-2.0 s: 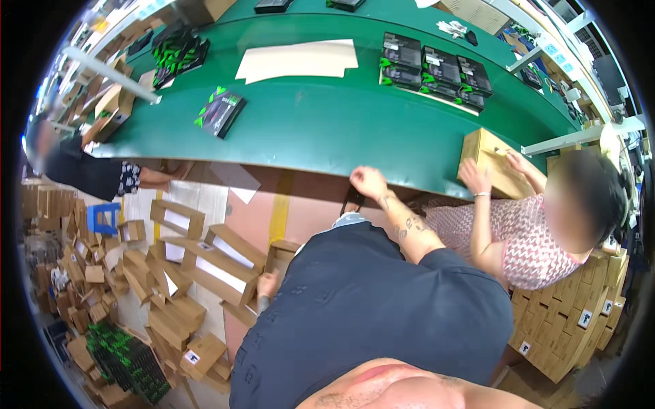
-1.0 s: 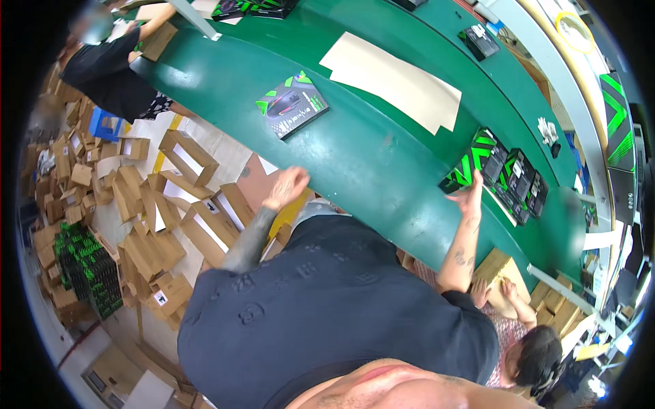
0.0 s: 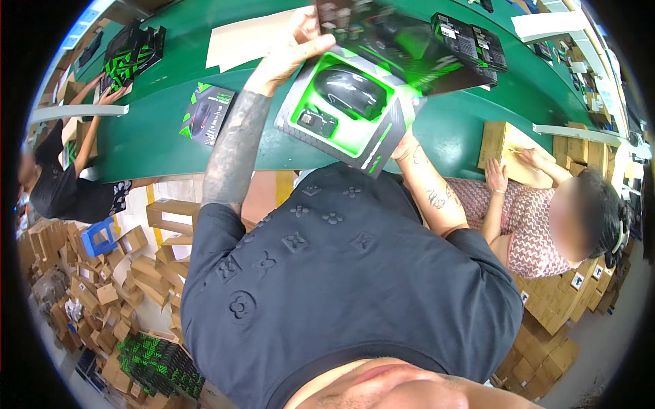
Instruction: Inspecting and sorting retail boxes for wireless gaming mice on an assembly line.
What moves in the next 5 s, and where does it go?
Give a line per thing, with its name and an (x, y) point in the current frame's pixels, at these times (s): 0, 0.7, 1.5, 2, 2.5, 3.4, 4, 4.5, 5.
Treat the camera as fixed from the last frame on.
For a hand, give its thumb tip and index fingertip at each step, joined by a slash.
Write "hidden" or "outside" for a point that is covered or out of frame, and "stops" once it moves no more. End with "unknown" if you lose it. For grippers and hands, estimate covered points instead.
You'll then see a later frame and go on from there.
black and green gaming mouse box: (346, 107) (338, 113) (207, 103) (202, 109) (163, 128) (163, 128) hidden hidden hidden
black and green gaming mouse box: (207, 113) (207, 113) (162, 145) (50, 195) (50, 195) hidden hidden hidden hidden
left hand: (325, 39)/(328, 23) (264, 79)/(297, 69) (262, 102)/(246, 90) (214, 108)/(200, 99) (215, 115)/(213, 107) (251, 233)/(254, 221) (310, 165)/(307, 157) (298, 192)/(288, 181) (286, 169)/(265, 158)
right hand: (401, 94)/(357, 97) (394, 93)/(354, 100) (374, 132)/(370, 138) (389, 148)/(386, 150) (539, 165)/(537, 170) (353, 301)/(351, 301) (287, 263)/(282, 266) (257, 261)/(262, 260) (299, 238)/(299, 238)

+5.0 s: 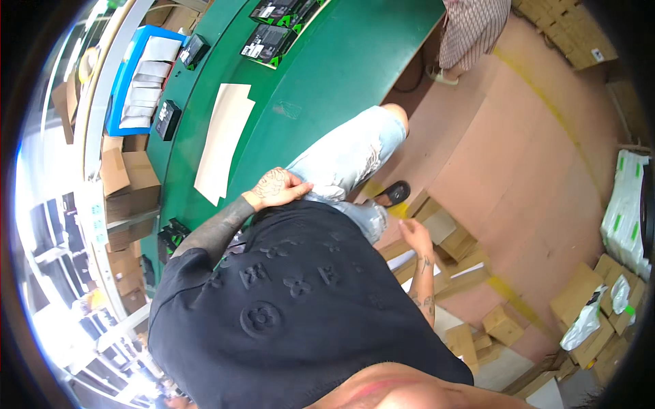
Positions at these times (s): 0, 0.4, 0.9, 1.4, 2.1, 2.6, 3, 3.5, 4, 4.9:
black and green gaming mouse box: (267, 43) (267, 43) (288, 53) (257, 51) (299, 155) (284, 150) (279, 149) (240, 111) (210, 117) (210, 117)
black and green gaming mouse box: (276, 10) (276, 10) (276, 10) (276, 10) (276, 10) (276, 10) (276, 10) (276, 10) (273, 24) (292, 124)
left hand: (312, 184)/(294, 194) (272, 76)/(253, 76) (269, 56)/(268, 53) (266, 71)/(254, 60) (327, 131)/(334, 116) (281, 67)/(279, 96) (282, 71)/(287, 87) (238, 138)/(247, 140) (274, 31)/(277, 42) (289, 105)/(297, 99)
right hand: (402, 222)/(406, 222) (396, 208)/(404, 205) (364, 232)/(373, 232) (325, 145)/(331, 136) (353, 168)/(374, 154) (336, 169)/(363, 150) (341, 168)/(356, 151) (327, 150)/(332, 143) (323, 155)/(324, 150) (344, 139)/(359, 122)

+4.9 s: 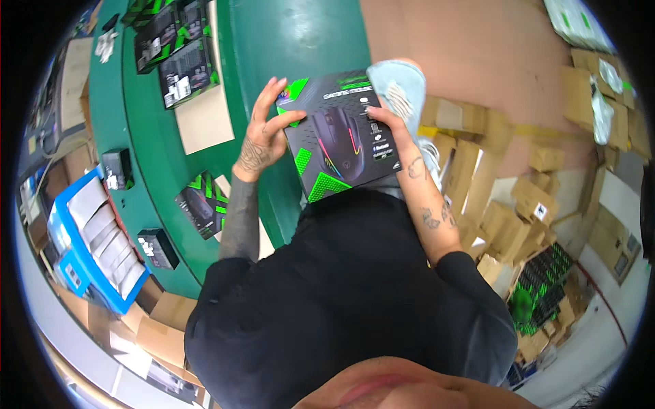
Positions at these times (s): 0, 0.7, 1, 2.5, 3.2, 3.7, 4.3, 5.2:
black and green gaming mouse box: (338, 133) (369, 175) (368, 158) (198, 195) stops
black and green gaming mouse box: (186, 76) (186, 76) (186, 76) (272, 111) (354, 143) (322, 150) (152, 149) (160, 148)
black and green gaming mouse box: hidden hidden hidden (160, 69) (160, 69) (160, 69) (160, 69) (356, 155)
left hand: (285, 121)/(294, 107) (227, 78)/(260, 106) (312, 86)/(313, 65) (307, 128)/(309, 129) (237, 80)/(267, 102) (286, 114)/(280, 105) (191, 109)/(207, 104) (285, 130)/(296, 120)
right hand: (379, 108)/(365, 84) (394, 131)/(415, 90) (394, 126)/(403, 94) (391, 93)/(360, 95) (393, 124)/(399, 85) (389, 117)/(363, 104) (357, 125)/(346, 117) (386, 122)/(371, 93)

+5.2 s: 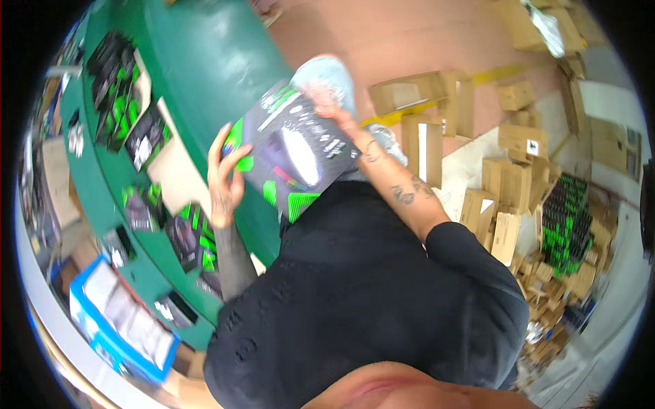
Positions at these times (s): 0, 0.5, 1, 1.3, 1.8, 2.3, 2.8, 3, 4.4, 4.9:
black and green gaming mouse box: (292, 151) (287, 144) (282, 153) (282, 152) (284, 155) (173, 242) (193, 269) stops
black and green gaming mouse box: (147, 137) (147, 137) (147, 137) (147, 137) (147, 137) (147, 137) (158, 148) (146, 162) (273, 149) (157, 202)
left hand: (234, 160)/(237, 147) (265, 107)/(258, 95) (172, 158)/(198, 159) (181, 157)/(203, 150) (244, 134)/(234, 126) (154, 253)/(151, 266) (161, 144)/(167, 163) (156, 151)/(157, 181) (175, 139)/(209, 135) (163, 213)/(165, 204)
right hand: (314, 113)/(296, 97) (318, 122)/(317, 80) (325, 133)/(323, 81) (331, 129)/(321, 83) (334, 101)/(308, 99) (312, 116)/(303, 111) (321, 116)/(312, 112) (314, 119)/(305, 115) (335, 112)/(331, 74) (321, 102)/(308, 98)

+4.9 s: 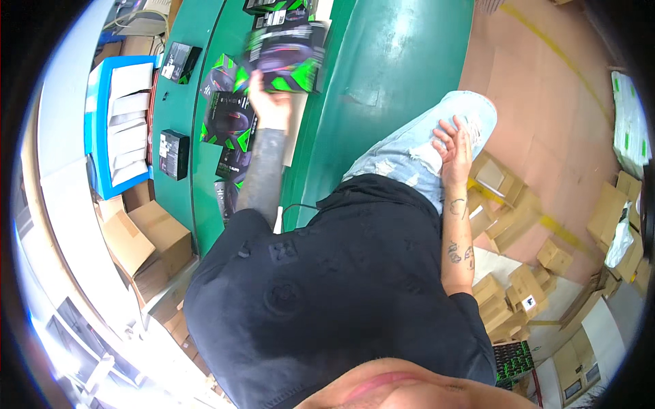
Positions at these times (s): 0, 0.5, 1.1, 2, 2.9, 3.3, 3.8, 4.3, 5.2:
black and green gaming mouse box: (285, 57) (234, 50) (246, 78) stops
black and green gaming mouse box: outside outside (292, 6) (459, 154) (446, 145) (443, 146) (442, 144) (536, 121) (494, 151)
left hand: (259, 70)/(267, 65) (288, 2)/(297, 14) (292, 30)/(295, 29) (394, 62)/(420, 89) (369, 40)/(378, 80) (363, 45)/(387, 77) (372, 45)/(407, 78) (491, 112)/(505, 107) (422, 51)/(418, 43)
right hand: (463, 131)/(454, 117) (444, 133)/(440, 125) (443, 127)/(437, 119) (479, 154)/(477, 125) (471, 157)/(482, 125) (471, 154)/(482, 125) (476, 155)/(491, 123) (611, 189)/(627, 150) (544, 187)/(565, 169)

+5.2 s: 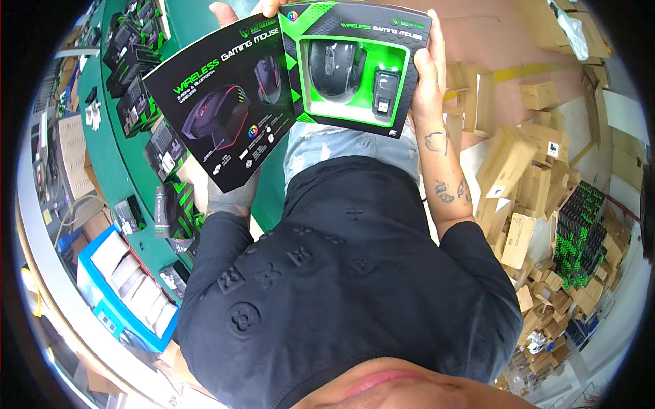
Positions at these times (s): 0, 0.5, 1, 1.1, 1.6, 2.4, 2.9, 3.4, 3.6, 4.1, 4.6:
black and green gaming mouse box: (353, 70) (332, 87) (171, 188) (160, 225) (190, 202) stops
black and green gaming mouse box: (167, 149) (167, 149) (167, 149) (167, 149) (175, 157) (290, 112) (302, 110) (301, 109) (255, 117) (146, 230) (156, 218)
black and green gaming mouse box: hidden hidden (139, 125) (139, 125) (139, 125) (139, 125) (139, 125) (139, 125) (139, 125) (139, 125) (156, 133)
left hand: (234, 68)/(223, 68) (258, 39)/(266, 36) (175, 214)/(176, 209) (181, 240)/(180, 234) (177, 156)/(183, 173) (262, 103)/(270, 89) (190, 105)/(226, 94) (266, 78)/(272, 67) (218, 130)/(219, 121) (180, 142)/(194, 135) (175, 129)/(175, 127)
right hand: (419, 47)/(430, 12) (386, 50)/(387, 27) (323, 89)/(317, 83) (323, 90)/(318, 85) (329, 92)/(322, 89) (346, 81)/(338, 49) (364, 73)/(359, 47) (369, 64)/(346, 61) (341, 70)/(324, 64) (326, 93)/(320, 91) (335, 88)/(327, 88)

